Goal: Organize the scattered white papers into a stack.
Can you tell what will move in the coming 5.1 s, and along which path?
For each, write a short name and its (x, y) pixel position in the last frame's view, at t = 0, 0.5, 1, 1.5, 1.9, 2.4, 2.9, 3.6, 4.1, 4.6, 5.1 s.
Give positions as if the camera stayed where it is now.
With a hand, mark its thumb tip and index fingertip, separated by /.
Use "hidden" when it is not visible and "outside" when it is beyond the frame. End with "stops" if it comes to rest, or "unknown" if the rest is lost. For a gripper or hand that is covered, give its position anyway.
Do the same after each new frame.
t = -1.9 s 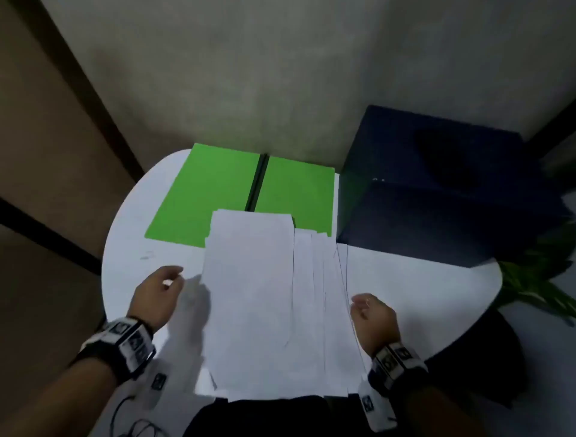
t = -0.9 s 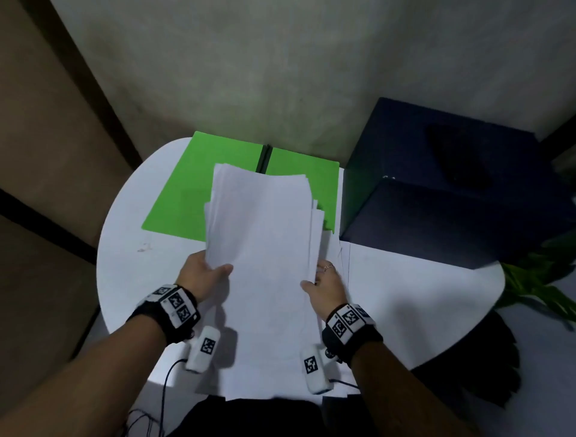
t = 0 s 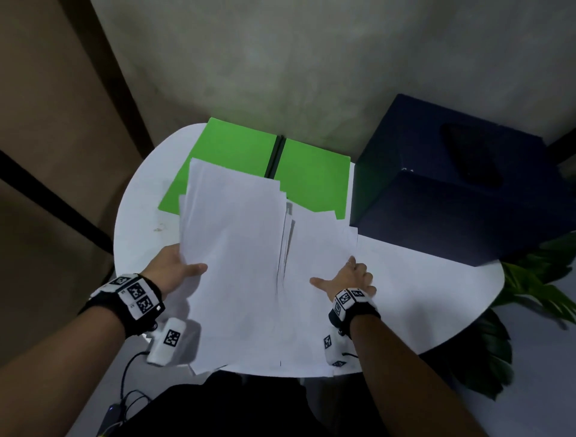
stack of white papers: (234, 263) (231, 260) (229, 268) (216, 270) (250, 276) (229, 261) (236, 262) (263, 279) (258, 279) (244, 271) (248, 309)
white paper sheets: (315, 270) (314, 272) (306, 262) (285, 236) hidden hidden hidden hidden hidden hidden hidden
white paper sheets: hidden hidden hidden hidden hidden (315, 273) (333, 251) hidden hidden hidden hidden
white paper sheets: hidden hidden hidden hidden hidden hidden hidden (330, 253) (324, 267) (338, 238) (293, 233)
left hand: (208, 267)/(207, 252) (204, 262)/(203, 248) (207, 269)/(204, 250) (212, 246)/(209, 248) (216, 265)/(209, 252) (192, 255)/(190, 239) (198, 257)/(198, 245) (222, 267)/(215, 253) (217, 266)/(211, 250) (201, 264)/(197, 247) (225, 266)/(220, 260)
right hand: (311, 278)/(354, 261) (310, 280)/(351, 262) (336, 262)/(344, 252) (328, 233)/(331, 231) (307, 268)/(333, 269) (326, 274)/(352, 262) (365, 239)/(374, 237) (313, 269)/(332, 258) (327, 278)/(343, 272) (368, 236)/(376, 230) (337, 234)/(345, 224)

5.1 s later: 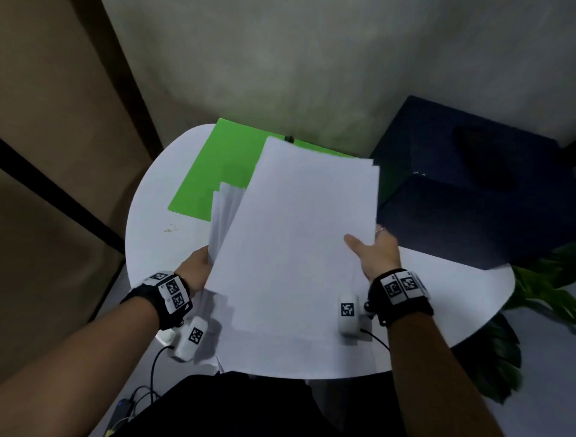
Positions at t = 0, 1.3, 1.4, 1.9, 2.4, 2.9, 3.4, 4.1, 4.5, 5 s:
stack of white papers: (256, 311) (256, 277) (256, 277) (260, 284) (260, 282) (255, 281) (253, 285) stops
white paper sheets: hidden (361, 234) (369, 213) hidden hidden hidden hidden hidden hidden hidden
white paper sheets: hidden hidden hidden (336, 265) (333, 274) (339, 268) (294, 267) hidden hidden hidden
left hand: (234, 268)/(229, 262) (220, 266)/(211, 251) (221, 267)/(214, 252) (235, 258)/(226, 256) (227, 266)/(217, 256) (220, 265)/(210, 255) (225, 251)/(218, 257) (223, 268)/(215, 253) (220, 266)/(211, 251) (220, 267)/(209, 252)
right hand: (346, 237)/(354, 227) (375, 231)/(385, 228) (387, 218)/(396, 214) (324, 278)/(350, 269) (329, 278)/(358, 283) (349, 263)/(366, 260) (324, 252)/(337, 246) (327, 285)/(346, 280) (334, 285)/(357, 277) (332, 278)/(359, 269)

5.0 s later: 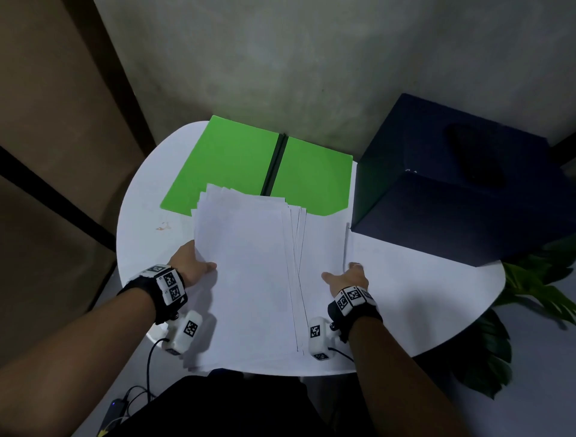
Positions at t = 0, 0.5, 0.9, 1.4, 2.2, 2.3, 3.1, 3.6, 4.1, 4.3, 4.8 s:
stack of white papers: (246, 279) (245, 278) (229, 276) (253, 282) (252, 282) (253, 281) (253, 279) (256, 276) (271, 281) (266, 274) (280, 184)
white paper sheets: (322, 270) (354, 229) (292, 244) hidden hidden hidden hidden hidden hidden hidden hidden
white paper sheets: hidden hidden hidden (327, 273) (323, 271) (325, 271) (325, 269) (375, 182) hidden hidden hidden
left hand: (215, 265)/(205, 250) (214, 265)/(204, 250) (218, 235)/(214, 245) (220, 262)/(209, 256) (220, 264)/(208, 257) (220, 263)/(206, 257) (218, 262)/(203, 252) (223, 259)/(210, 249) (222, 225)/(223, 251) (235, 250)/(219, 251) (223, 201)/(220, 176)
right hand: (328, 275)/(355, 267) (371, 230)/(382, 229) (314, 241)/(332, 232) (325, 280)/(346, 277) (318, 278)/(339, 272) (318, 279)/(345, 272) (331, 273)/(345, 268) (428, 183)/(434, 179) (320, 262)/(336, 250) (301, 274)/(317, 255) (320, 204)/(334, 207)

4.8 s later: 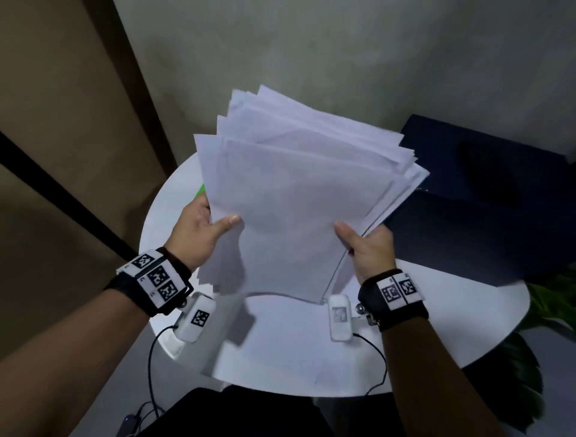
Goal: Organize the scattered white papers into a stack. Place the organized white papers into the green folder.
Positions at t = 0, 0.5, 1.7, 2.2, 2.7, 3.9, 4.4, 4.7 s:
stack of white papers: (292, 203) (299, 229) (264, 187) (243, 193) (230, 193) (248, 281) stops
white paper sheets: (292, 338) (292, 338) (300, 327) (294, 331) (288, 329) (317, 256) (322, 260) (317, 259)
left hand: (239, 219)/(237, 195) (257, 223)/(251, 203) (231, 208)/(229, 206) (213, 214)/(214, 211) (205, 215)/(206, 211) (213, 251)/(203, 269) (216, 276)/(192, 266) (214, 276)/(190, 263)
right hand: (332, 222)/(346, 225) (332, 235)/(351, 223) (332, 309)/(377, 289) (339, 302)/(375, 290) (323, 297)/(345, 293) (309, 254)/(338, 248) (314, 276)/(324, 284) (315, 290)/(318, 274)

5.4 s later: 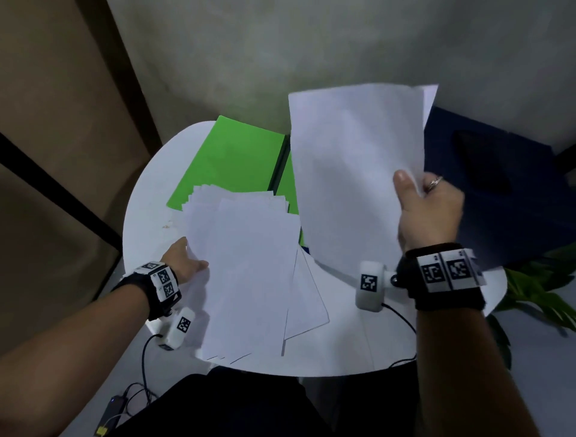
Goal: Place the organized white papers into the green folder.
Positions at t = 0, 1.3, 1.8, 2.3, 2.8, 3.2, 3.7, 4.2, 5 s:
stack of white papers: (245, 275) (295, 219) (300, 213) (304, 228) (307, 216) (305, 224) (309, 211) (312, 219) (313, 224)
left hand: (207, 262)/(186, 251) (252, 212)/(245, 194) (255, 203)/(254, 191) (274, 232)/(256, 212) (278, 221)/(256, 192) (278, 198)/(250, 167) (277, 171)/(270, 145) (283, 206)/(264, 179) (281, 212)/(262, 179)
right hand: (400, 173)/(398, 188) (333, 227)/(345, 216) (344, 222)/(351, 210) (323, 246)/(341, 241) (342, 233)/(360, 218) (387, 186)/(385, 179) (347, 215)/(370, 186) (348, 223)/(359, 210) (397, 189)/(405, 181)

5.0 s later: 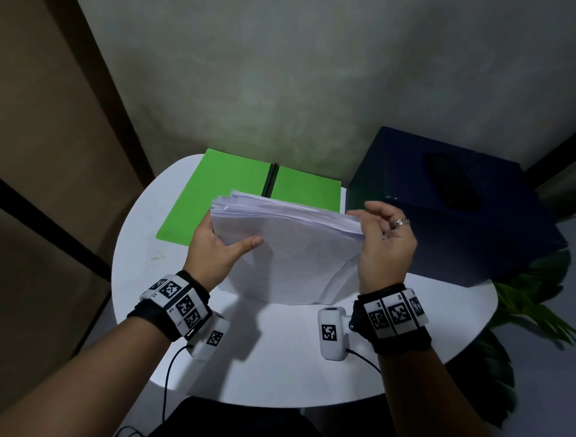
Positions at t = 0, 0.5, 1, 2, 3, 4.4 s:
stack of white papers: (290, 250) (293, 254) (293, 250) (295, 237) (295, 250) (290, 250)
left hand: (260, 240)/(241, 210) (257, 234)/(245, 212) (243, 183)/(243, 176) (263, 210)/(254, 192) (238, 176)/(243, 185) (238, 186)/(239, 183)
right hand: (364, 214)/(370, 206) (332, 252)/(357, 232) (347, 231)/(355, 224) (346, 227)/(360, 228) (340, 233)/(364, 215) (346, 217)/(361, 209)

